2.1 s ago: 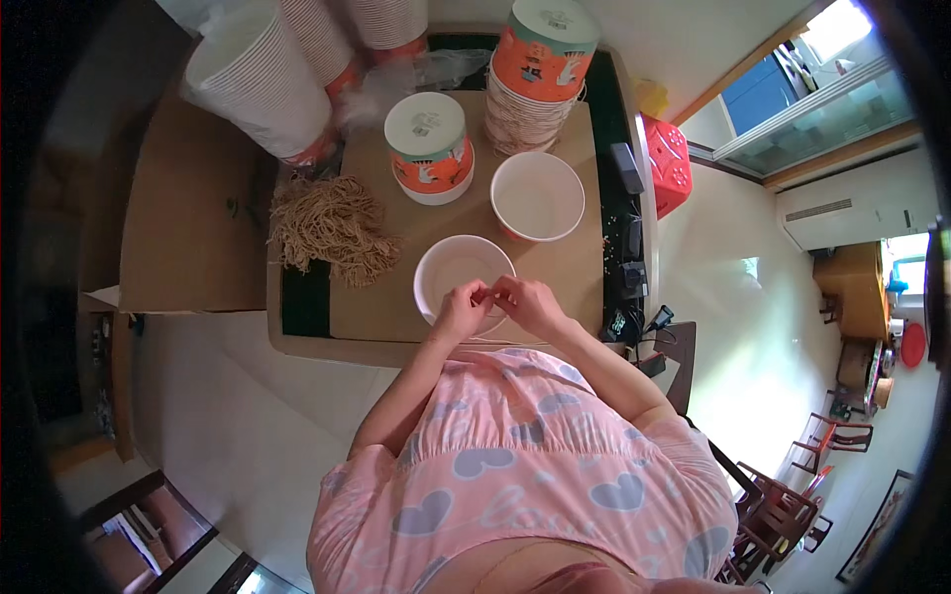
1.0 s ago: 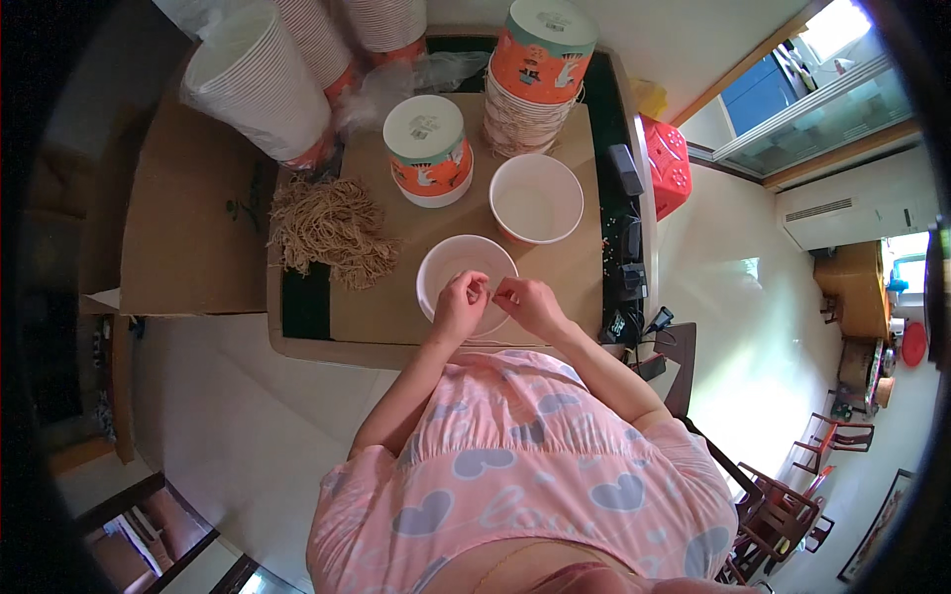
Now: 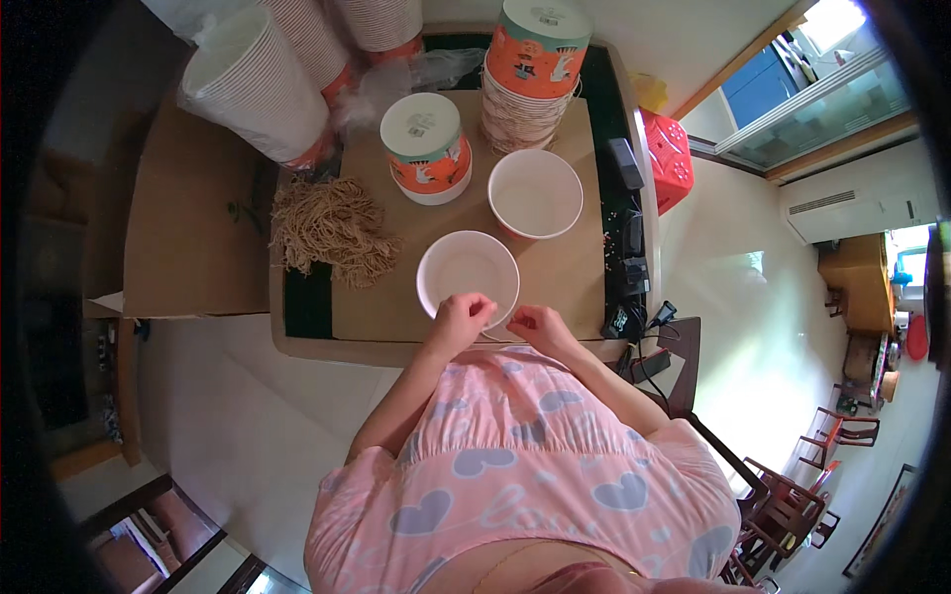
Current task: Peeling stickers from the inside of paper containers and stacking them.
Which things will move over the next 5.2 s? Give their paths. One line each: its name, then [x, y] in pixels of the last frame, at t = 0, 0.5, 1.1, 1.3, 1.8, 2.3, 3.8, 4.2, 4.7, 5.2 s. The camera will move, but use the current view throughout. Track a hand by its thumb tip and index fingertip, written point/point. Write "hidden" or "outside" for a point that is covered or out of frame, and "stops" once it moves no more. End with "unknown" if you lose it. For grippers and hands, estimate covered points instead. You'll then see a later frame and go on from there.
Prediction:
tan twine handle: [498, 324] [497, 320] [493, 314] [492, 315] [493, 317] [489, 293] stops
left hand: [489, 301]/[485, 302] [500, 309]/[499, 323] [495, 313]/[492, 320] [493, 325]/[485, 330] [488, 327]/[491, 329] [492, 301]/[484, 290] [494, 294]/[492, 292] [478, 295]/[472, 289] [475, 304]/[491, 299] [490, 296]/[487, 295]
right hand: [511, 329]/[514, 325] [503, 333]/[504, 328] [488, 295]/[489, 294] [485, 307]/[482, 301] [498, 319]/[496, 311] [498, 295]/[493, 289] [497, 283]/[503, 279] [495, 286]/[502, 280] stops

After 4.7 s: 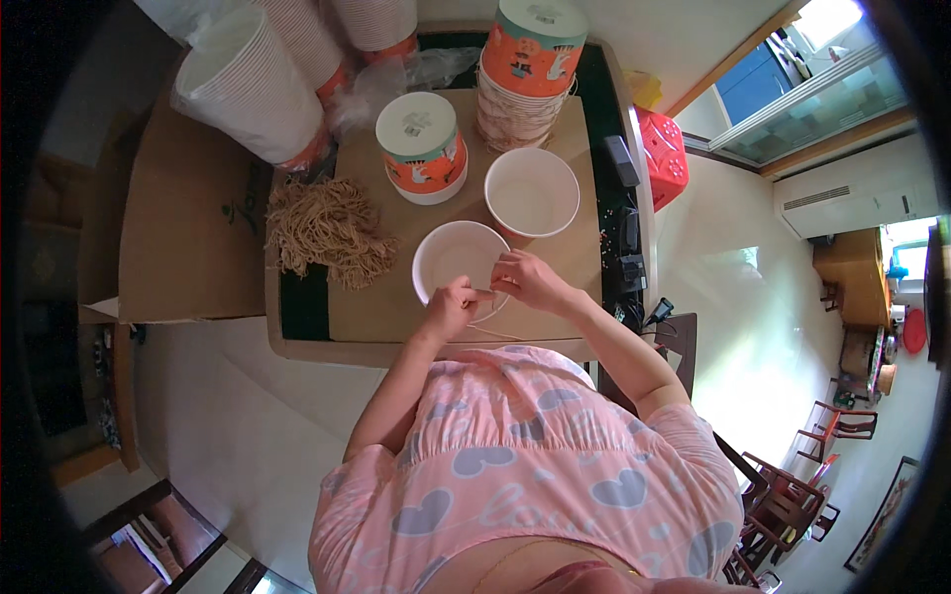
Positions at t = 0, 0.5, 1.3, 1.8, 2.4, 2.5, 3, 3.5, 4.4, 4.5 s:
orange trick-or-treat paper bucket: [462, 270] [462, 271] [457, 282] [458, 283] [458, 283] [458, 283] [455, 288] stops
left hand: [473, 303]/[489, 297] [488, 294]/[485, 294] [482, 293]/[486, 292] [481, 292]/[485, 291] [472, 301]/[472, 300] stops
right hand: [496, 288]/[499, 283] [496, 290]/[499, 285] [501, 295]/[495, 288] [495, 296]/[496, 291] [491, 307]/[494, 295] [489, 310]/[492, 300] stops

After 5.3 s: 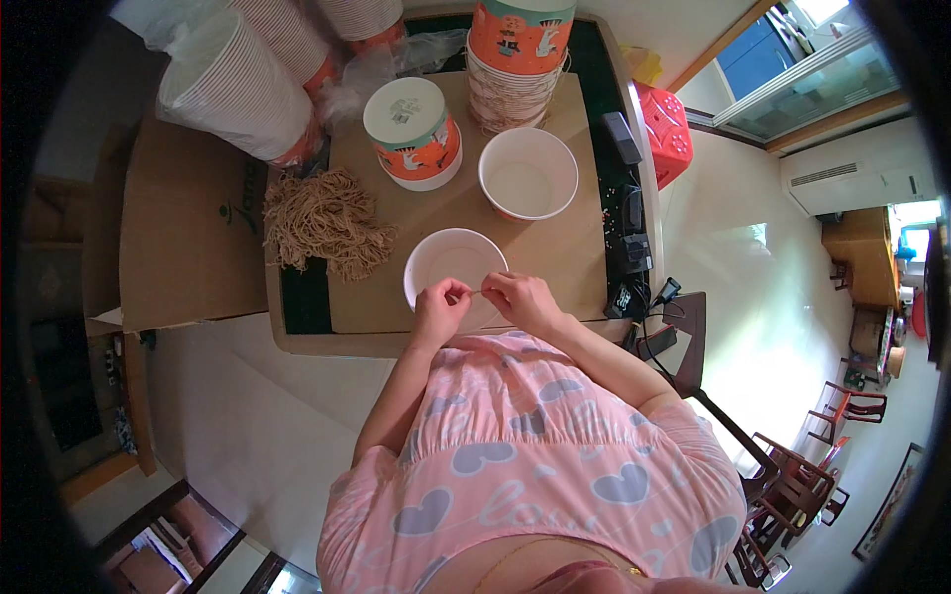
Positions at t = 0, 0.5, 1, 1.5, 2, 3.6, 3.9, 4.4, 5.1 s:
orange trick-or-treat paper bucket: [456, 278] [456, 278] [441, 279] [449, 278] [459, 293] [451, 239] stops
tan twine handle: [475, 293] [478, 292] [496, 316] [509, 312] [438, 262] [455, 295] [452, 293] [479, 289] [491, 296]
left hand: [467, 295]/[466, 292] [471, 295]/[470, 290] [491, 327]/[488, 327] [512, 338]/[515, 338] [411, 281]/[418, 279] [448, 304]/[454, 300] [455, 313]/[460, 311] [477, 281]/[478, 305] [487, 292]/[483, 305]
right hand: [489, 293]/[491, 291] [487, 298]/[486, 290] [501, 304]/[501, 300] [501, 303]/[503, 279] [480, 251]/[468, 231] [508, 288]/[495, 282] [538, 261]/[536, 257] [504, 296]/[505, 286] [496, 299]/[500, 298]

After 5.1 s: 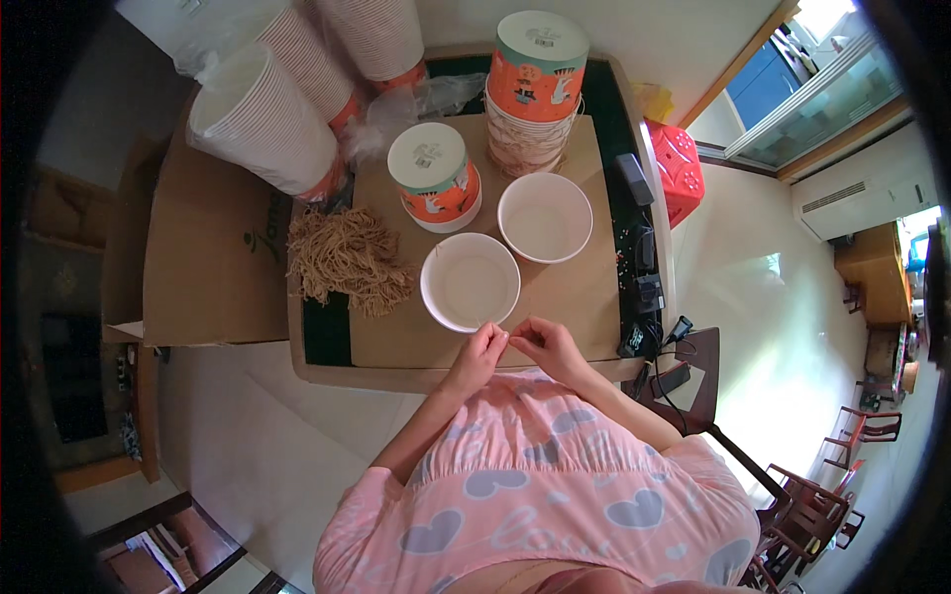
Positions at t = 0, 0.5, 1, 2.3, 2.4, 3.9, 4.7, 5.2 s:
orange trick-or-treat paper bucket: [470, 282] [469, 281] [476, 286] [464, 289] [464, 291] [484, 312] stops
tan twine handle: [508, 337] [507, 338] [487, 298] [497, 314] [500, 315] [514, 318] stops
left hand: [504, 334]/[500, 346] [501, 319]/[497, 318] [470, 299]/[469, 297] [497, 315]/[501, 304] [500, 315]/[504, 305] [510, 316]/[511, 316] [520, 327]/[520, 325] [517, 335]/[509, 332]
right hand: [513, 340]/[517, 340] [522, 337]/[524, 337] [503, 301]/[508, 300] [507, 312]/[511, 308] [509, 312]/[513, 308] [521, 326]/[521, 317] [519, 317]/[520, 313] [519, 313]/[528, 312]

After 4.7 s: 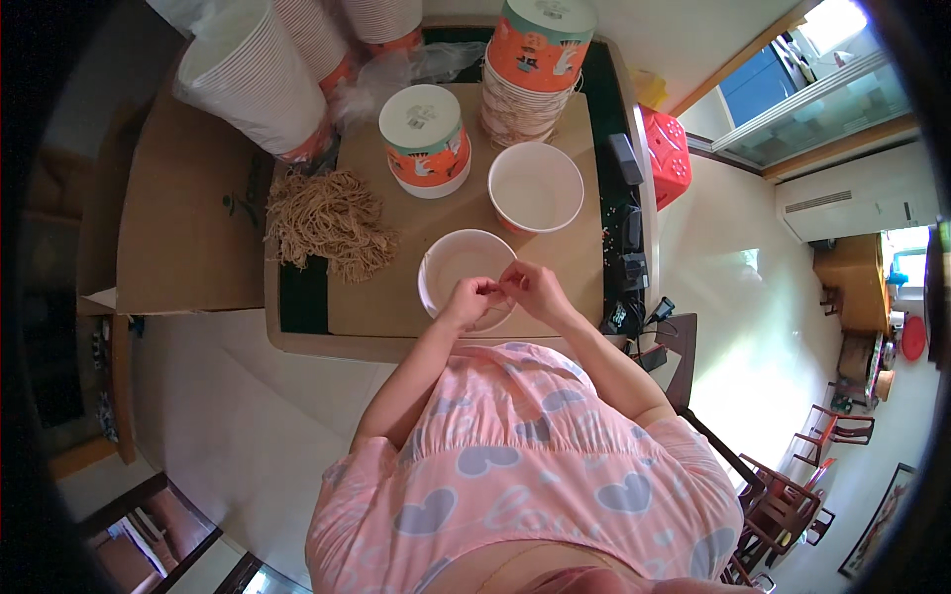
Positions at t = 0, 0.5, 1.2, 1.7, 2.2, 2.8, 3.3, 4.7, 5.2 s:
tan twine handle: [499, 287] [496, 286] [497, 289] [499, 292] [504, 291] [500, 293] [498, 294] [487, 301] [485, 299]
left hand: [503, 297]/[504, 295] [501, 305]/[493, 301] [500, 302]/[506, 300] [494, 291]/[498, 296] [492, 290]/[497, 292] [494, 294]/[497, 293] [491, 295]/[493, 294] [476, 301]/[478, 301] [480, 304]/[478, 302]
right hand: [504, 285]/[505, 282] [504, 281]/[513, 281] [509, 289]/[511, 289] [505, 293]/[507, 292] [516, 302]/[506, 291] [506, 298]/[507, 294] [506, 298]/[507, 294] [498, 304]/[501, 299] [495, 305]/[492, 300]

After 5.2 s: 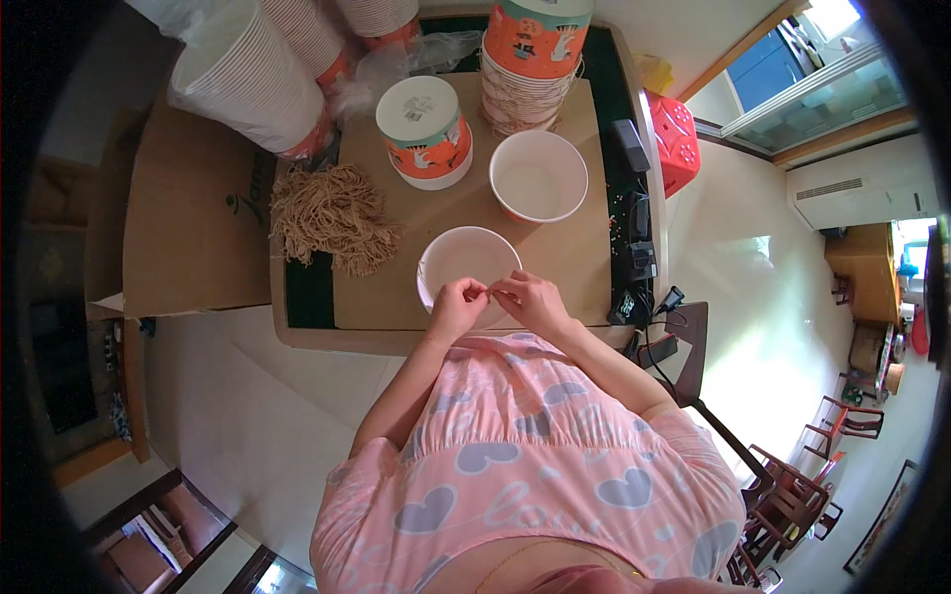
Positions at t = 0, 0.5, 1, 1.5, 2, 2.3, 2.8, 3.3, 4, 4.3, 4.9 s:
orange trick-or-treat paper bucket: [470, 276] [470, 278] [470, 277] [466, 276] [460, 270] [461, 280] [477, 295] [483, 300] [468, 211] [527, 7] outside
tan twine handle: [490, 291] [494, 292] [491, 294] [494, 292] [512, 294] [522, 293] [416, 293] [429, 290] hidden hidden hidden
left hand: [486, 296]/[484, 294] [483, 292]/[485, 290] [481, 294]/[481, 293] [490, 293]/[488, 293] [507, 305]/[504, 306] [518, 313]/[520, 313] [425, 263]/[427, 260] [429, 274]/[436, 260] [395, 219]/[396, 185] [431, 1]/outside outside
right hand: [500, 297]/[497, 292] [500, 296]/[503, 292] [501, 297]/[503, 294] [502, 295]/[506, 289] [518, 290]/[520, 285] [523, 287]/[523, 277] [520, 259]/[516, 263] [519, 252]/[517, 265] [535, 206]/[521, 165] [626, 12]/outside [609, 3]/outside

